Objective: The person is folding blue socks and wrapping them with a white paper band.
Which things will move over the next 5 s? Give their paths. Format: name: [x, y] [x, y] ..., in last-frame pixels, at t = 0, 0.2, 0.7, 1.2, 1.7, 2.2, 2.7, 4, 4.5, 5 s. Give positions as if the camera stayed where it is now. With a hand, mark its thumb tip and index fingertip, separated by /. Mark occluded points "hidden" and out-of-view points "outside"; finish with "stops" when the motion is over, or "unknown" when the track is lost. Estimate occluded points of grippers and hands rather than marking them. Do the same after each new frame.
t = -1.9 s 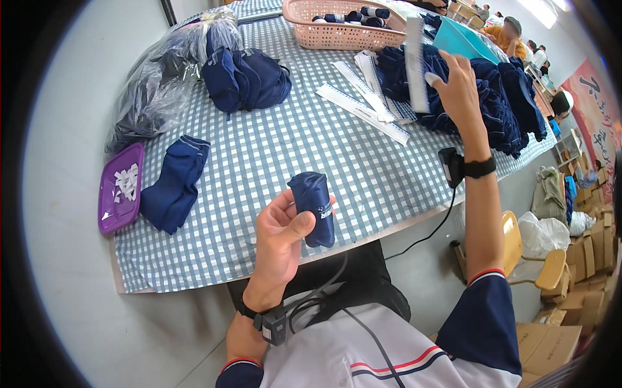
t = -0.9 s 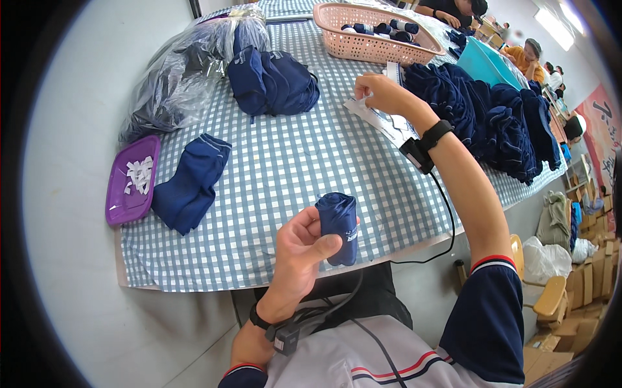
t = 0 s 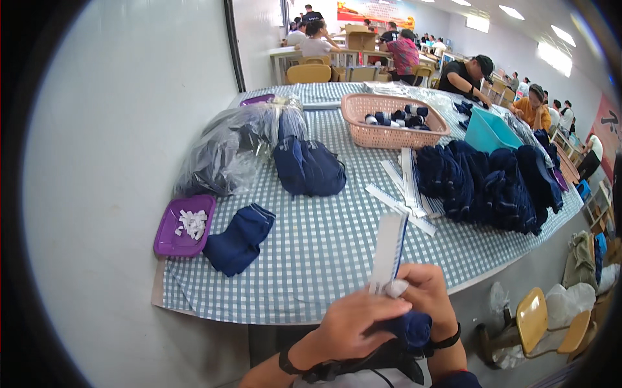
rolled navy fabric bundle: [408, 328] [380, 283] [371, 281] [376, 270] [383, 261] [399, 267] [410, 270] [404, 262] [409, 277] [409, 281]
white paper band with blue trim: [388, 262] [464, 213] [360, 289] [366, 289] [368, 269] [386, 265] [399, 258] [400, 271] [400, 282] [401, 285]
left hand: [398, 329]/[402, 304] [384, 303]/[374, 273] [350, 278]/[372, 261] [368, 269]/[376, 256] [370, 268]/[370, 248] [386, 262]/[380, 258] [396, 268]/[385, 261] [389, 289]/[393, 267] [381, 279]/[379, 272] [373, 281]/[385, 273]
right hand: [392, 282]/[385, 274] [438, 236]/[430, 233] [392, 278]/[388, 235] [394, 270]/[395, 254] [376, 270]/[388, 238] [391, 281]/[402, 248] [405, 284]/[419, 245] [403, 278]/[395, 236] [410, 285]/[417, 252] [418, 294]/[416, 256]

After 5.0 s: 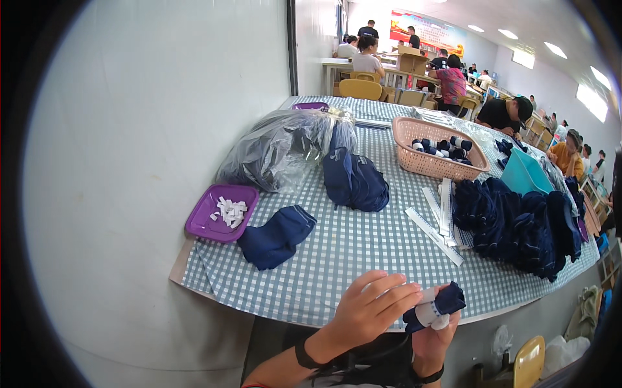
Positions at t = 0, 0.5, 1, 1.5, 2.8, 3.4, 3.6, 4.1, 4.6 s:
rolled navy fabric bundle: [434, 307] [434, 311] [438, 289] [443, 287] [457, 285] [451, 296] [455, 306] [459, 316] [466, 311]
white paper band with blue trim: [428, 309] [419, 318] [430, 301] hidden [459, 283] [451, 296] [454, 306] [457, 319] [464, 312]
small white adhesive backing tab: hidden [408, 309] [428, 329] [429, 328] hidden [193, 282] [191, 271] [189, 251] hidden
left hand: [405, 301]/[417, 295] [401, 297]/[402, 296] [420, 319]/[415, 320] [424, 321]/[424, 312] [232, 296]/[231, 294] [185, 284]/[186, 284] [186, 271]/[183, 268] [184, 258]/[177, 252] [171, 268]/[166, 262]
right hand: [440, 320]/[444, 286] [419, 326]/[434, 291] [427, 305]/[431, 273] [442, 296]/[440, 275] [465, 288]/[464, 267] [467, 299]/[462, 273] [473, 309]/[468, 281] [476, 319]/[473, 290] [479, 314]/[479, 286]

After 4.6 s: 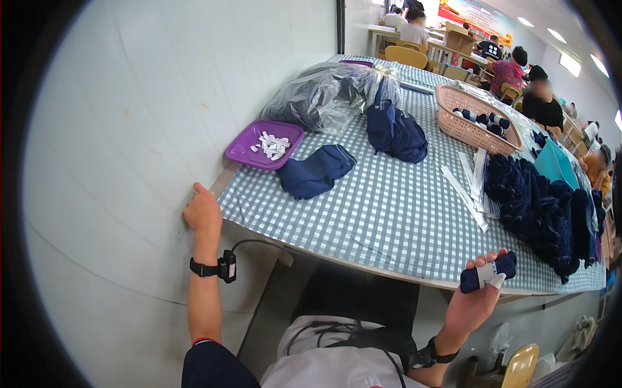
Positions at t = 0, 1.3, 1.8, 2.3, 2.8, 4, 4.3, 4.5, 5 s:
rolled navy fabric bundle: [488, 273] [472, 281] [468, 243] [478, 255] [511, 122] hidden hidden hidden hidden
white paper band with blue trim: [486, 274] [460, 276] [461, 252] [468, 258] [514, 121] hidden hidden hidden hidden
left hand: [204, 198]/[200, 192] [213, 221]/[206, 213] [225, 202]/[217, 198] [251, 128]/[247, 132] [292, 131]/[302, 113] [299, 126]/[304, 120] [260, 133]/[266, 126] [330, 220]/[354, 220] [381, 272]/[439, 235]
right hand: [500, 277]/[504, 251] [453, 276]/[479, 266] [457, 248]/[480, 236] [464, 260]/[487, 243] [505, 119]/[502, 119] [465, 265]/[469, 256] [463, 263]/[468, 251] [467, 268]/[472, 257] [460, 268]/[466, 262]

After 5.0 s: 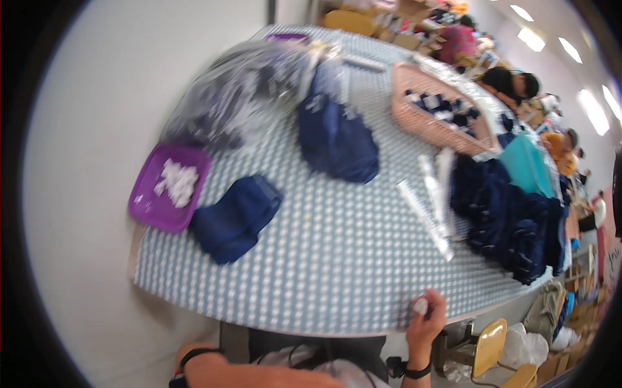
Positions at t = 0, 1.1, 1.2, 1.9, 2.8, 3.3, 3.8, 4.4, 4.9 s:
blue sock with grip dots: [236, 218] [236, 218] [236, 218] [236, 218] [236, 218] [236, 218] [230, 217] [345, 279] [338, 280]
right hand: [418, 299]/[424, 289] [413, 311]/[403, 313] [410, 316]/[400, 318] [423, 299]/[426, 293] [465, 302]/[458, 290] [253, 188]/[261, 171] [254, 184]/[262, 173] [399, 213]/[397, 158] [254, 193]/[263, 182]

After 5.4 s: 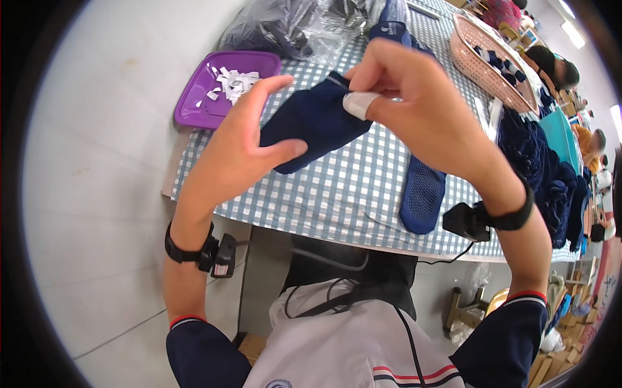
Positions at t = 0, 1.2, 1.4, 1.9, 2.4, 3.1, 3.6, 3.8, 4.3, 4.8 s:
blue sock with grip dots: [424, 186] [424, 186] hidden hidden hidden [431, 175] [425, 193] [429, 192] [482, 207] [478, 198]
blue sock with grip dots: [311, 123] [519, 194] [451, 188] [438, 168] [434, 165] [433, 171] [426, 191] [430, 190] [483, 205] [478, 197]
left hand: [294, 133]/[286, 86] [309, 89]/[313, 38] [378, 137]/[395, 110] [384, 237]/[392, 231] [402, 190]/[431, 161] [379, 204]/[422, 196] [378, 212]/[377, 198] [382, 211]/[383, 196] [470, 197]/[490, 185] [452, 228]/[478, 204]

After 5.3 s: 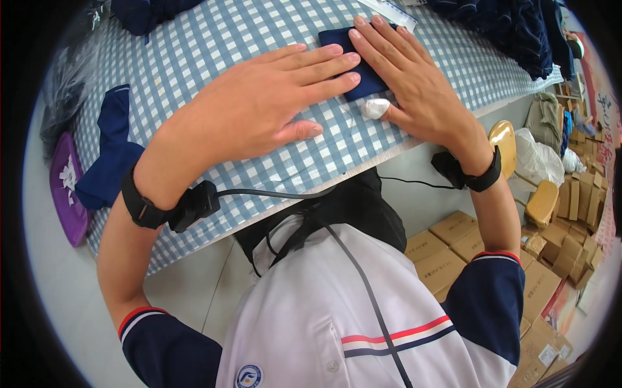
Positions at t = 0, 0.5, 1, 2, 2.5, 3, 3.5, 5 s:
blue sock with white-stitched cuff: [110, 177] [110, 177] [89, 174] [94, 172] stops
navy eye mask with black straps: hidden [105, 18] hidden [234, 112] [226, 114] [247, 112] [232, 119] [233, 117]
left hand: [308, 125]/[354, 77] [263, 149]/[282, 94] [193, 75]/[179, 36] [216, 132]/[238, 73] [222, 142]/[242, 69] [255, 145]/[241, 53] [259, 145]/[219, 43] [241, 196]/[257, 133]
right hand: [371, 99]/[355, 36] outside outside [286, 129]/[274, 116] [234, 226]/[212, 220] [294, 293]/[256, 250] [250, 111]/[276, 114] [284, 102]/[219, 77]

